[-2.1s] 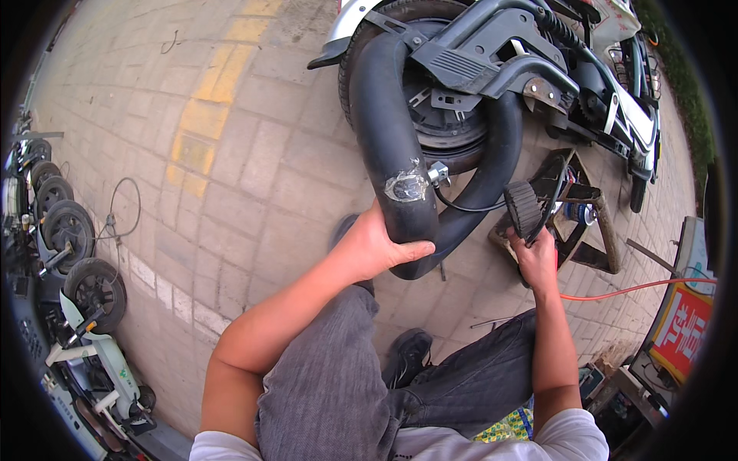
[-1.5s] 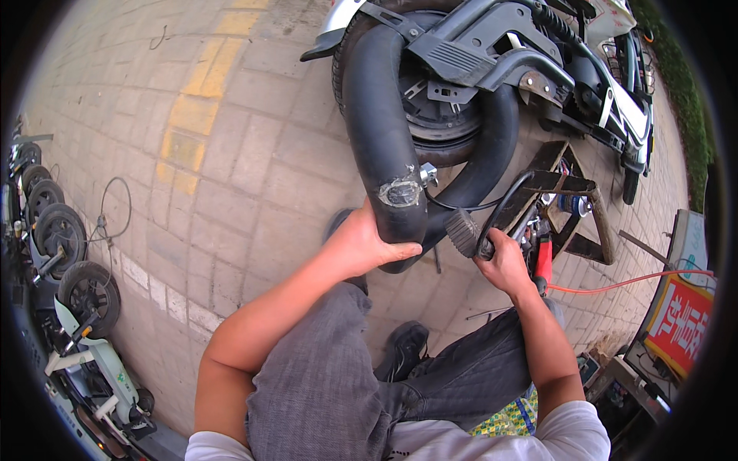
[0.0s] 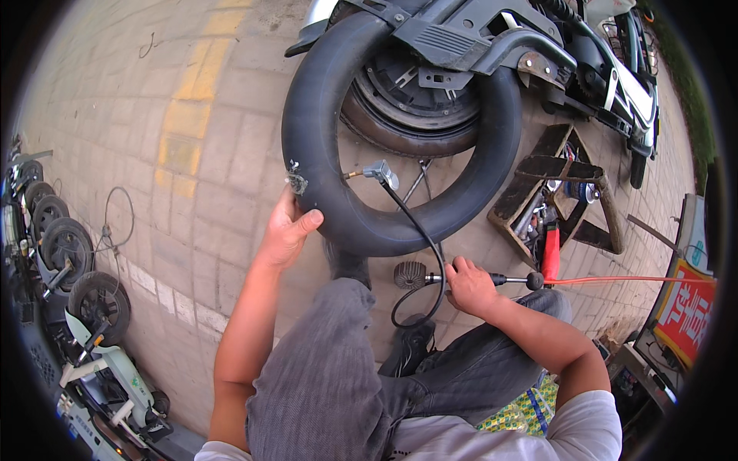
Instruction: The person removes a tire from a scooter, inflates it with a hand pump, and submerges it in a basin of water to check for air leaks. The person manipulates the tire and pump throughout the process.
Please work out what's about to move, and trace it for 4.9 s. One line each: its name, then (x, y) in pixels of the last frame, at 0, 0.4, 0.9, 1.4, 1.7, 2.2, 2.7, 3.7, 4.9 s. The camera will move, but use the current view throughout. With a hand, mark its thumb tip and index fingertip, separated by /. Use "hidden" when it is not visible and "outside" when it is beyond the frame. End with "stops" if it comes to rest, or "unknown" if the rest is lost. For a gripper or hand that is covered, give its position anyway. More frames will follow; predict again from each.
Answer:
black rubber inner tube: (346, 225) (331, 214) (328, 215) (335, 212) (330, 208) (326, 200) (435, 223) (372, 6) outside
air inflator with gauge and hose: (444, 278) (438, 261) (437, 259) (482, 257) (486, 258) (456, 263) stops
left hand: (320, 213)/(314, 176) (267, 178)/(277, 169) (296, 178)/(296, 164) (298, 178)/(301, 166) (291, 172)/(289, 159) (396, 250)/(414, 188) (358, 285)/(360, 193) (276, 37)/outside outside
right hand: (450, 292)/(447, 271) (416, 210)/(425, 194) (382, 198)/(358, 186) (371, 180)/(356, 188) (417, 187)/(397, 204) (509, 185)/(482, 193) (574, 212)/(506, 182) (545, 92)/(518, 72) outside

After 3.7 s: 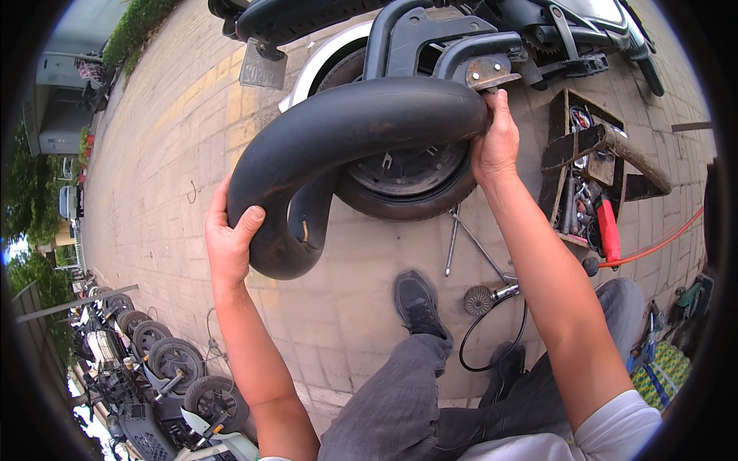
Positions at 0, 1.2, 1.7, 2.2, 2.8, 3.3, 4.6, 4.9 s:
black rubber inner tube: (311, 138) (215, 88) (218, 59) (229, 120) (221, 141) (342, 217) (393, 313) (398, 311)
left hand: (260, 208)/(241, 172) (246, 183)/(205, 164) (214, 133)/(202, 125) (213, 98)/(214, 92) (249, 186)/(277, 161) (294, 202)/(318, 180) (337, 214)/(303, 178) (309, 226)/(289, 209)
right hand: (504, 91)/(475, 87) outside outside outside outside (487, 173)/(523, 78) (490, 155)/(505, 112) (526, 156)/(515, 157)

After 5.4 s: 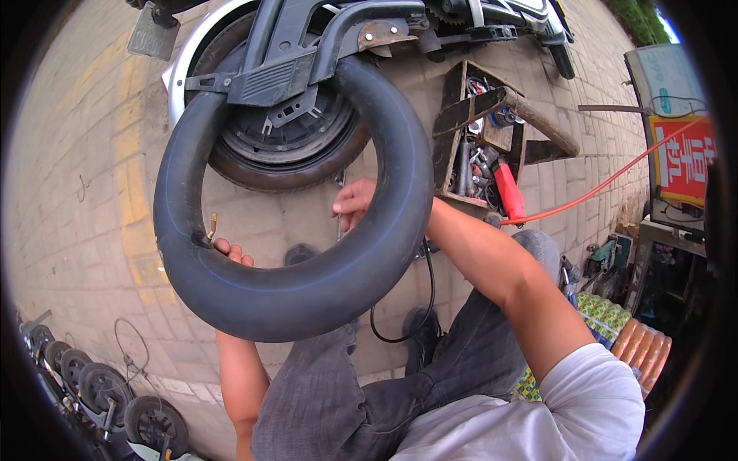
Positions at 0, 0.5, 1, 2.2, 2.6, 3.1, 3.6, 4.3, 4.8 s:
black rubber inner tube: (265, 305) (282, 284) (269, 292) (255, 285) stops
small metal valve core tool: hidden hidden hidden (299, 203) (266, 214) (263, 211) (269, 211) (255, 216) (253, 214)
left hand: (203, 257)/(210, 243) (181, 252)/(197, 234) (210, 258)/(214, 247) (203, 267)/(198, 257) (221, 262)/(223, 262) (184, 273)/(184, 267) (197, 256)/(195, 256) (186, 275)/(179, 271) (204, 275)/(205, 271)
right hand: (334, 210)/(333, 217) (371, 310)/(372, 296) (532, 113)/(523, 113) (303, 208)/(300, 200) (271, 218)/(269, 208) (264, 216)/(268, 208) (266, 215)/(274, 209) (259, 216)/(259, 209) (259, 216)/(243, 191)

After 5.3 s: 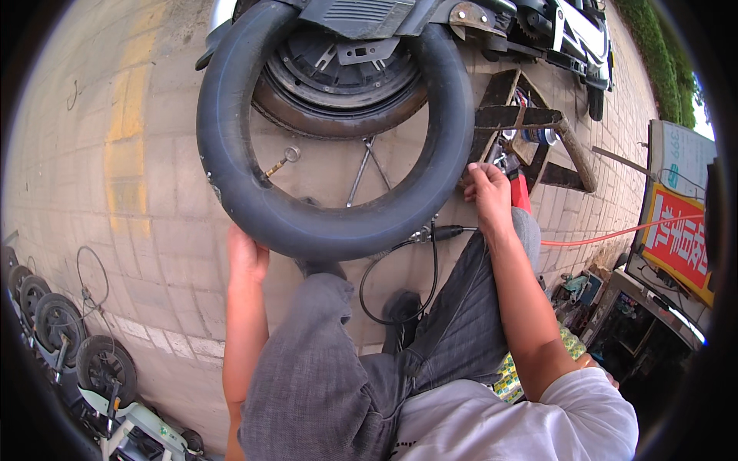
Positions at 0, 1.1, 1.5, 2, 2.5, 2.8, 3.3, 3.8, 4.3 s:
black rubber inner tube: (288, 228) (327, 236) (325, 229) (328, 227) (322, 227) (316, 225) (316, 223) (312, 221) (309, 220)
small metal valve core tool: (292, 154) (285, 164) (283, 170) (279, 160) (279, 169) (279, 172) (281, 165) stops
left hand: (241, 205)/(253, 198) (292, 164)/(285, 159) (294, 166)/(291, 160) (296, 163)/(292, 157) (293, 170)/(287, 163) (287, 171)/(282, 165) (286, 170)/(282, 165) (287, 169)/(281, 166) (279, 170)/(276, 169)
right hand: (473, 163)/(467, 170) (296, 161)/(295, 154) (289, 165)/(305, 155) (300, 167)/(307, 157) (296, 174)/(301, 166) (288, 175)/(294, 154) (286, 161)/(287, 150) (292, 168)/(295, 156) (281, 172)/(290, 163)

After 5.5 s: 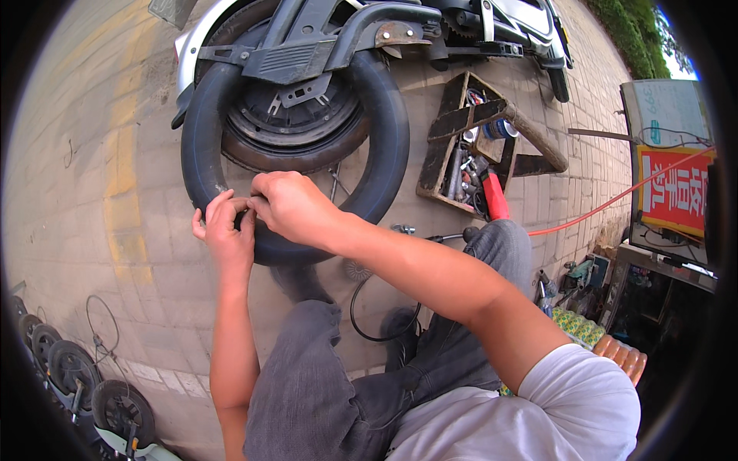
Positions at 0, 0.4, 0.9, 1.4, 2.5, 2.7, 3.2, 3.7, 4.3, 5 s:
black rubber inner tube: (277, 248) (277, 242) (268, 202) stops
small metal valve core tool: (254, 201) (477, 135) hidden hidden hidden hidden hidden hidden hidden hidden
pair of metal tire levers: hidden (339, 183) (339, 183) (339, 183) (410, 204) (441, 223) (449, 175) (449, 175) (449, 175) hidden
wooden toolbox with tools: (470, 141) (470, 141) (470, 141) (470, 141) (470, 141) (470, 141) (479, 152) (507, 180) (527, 173) (609, 226)
left hand: (250, 210)/(247, 207) (246, 202)/(239, 202) (360, 246)/(362, 231) (321, 236)/(315, 228) (381, 282)/(377, 270) (374, 253)/(370, 251) (355, 258)/(345, 256) (345, 273)/(334, 257) (390, 251)/(388, 245) outside
right hand: (256, 201)/(262, 197) (472, 137)/(472, 137) (391, 197)/(358, 214) (392, 182)/(397, 175) (394, 208)/(388, 218) (419, 230)/(413, 245) (527, 147)/(537, 128) (564, 184)/(570, 181) (583, 185)/(588, 179) (525, 277)/(517, 260)

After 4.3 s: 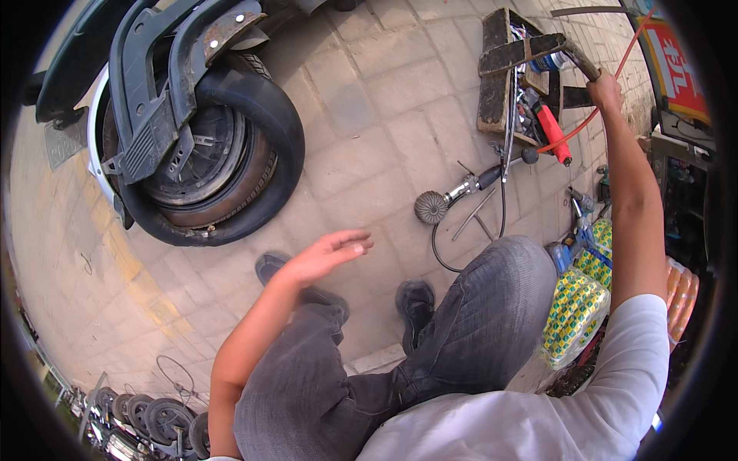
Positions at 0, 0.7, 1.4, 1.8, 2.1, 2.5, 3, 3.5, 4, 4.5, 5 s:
wooden toolbox with tools: (521, 81) (635, 186) hidden hidden hidden hidden hidden hidden hidden hidden hidden
left hand: (358, 248)/(363, 233) outside (536, 452)/(540, 443) outside outside outside outside outside outside (461, 450)/(462, 445) (444, 445)/(446, 439)
right hand: (593, 83)/(598, 73) (495, 286)/(491, 253) outside outside outside outside outside outside outside outside/(410, 459) (403, 458)/(402, 452)

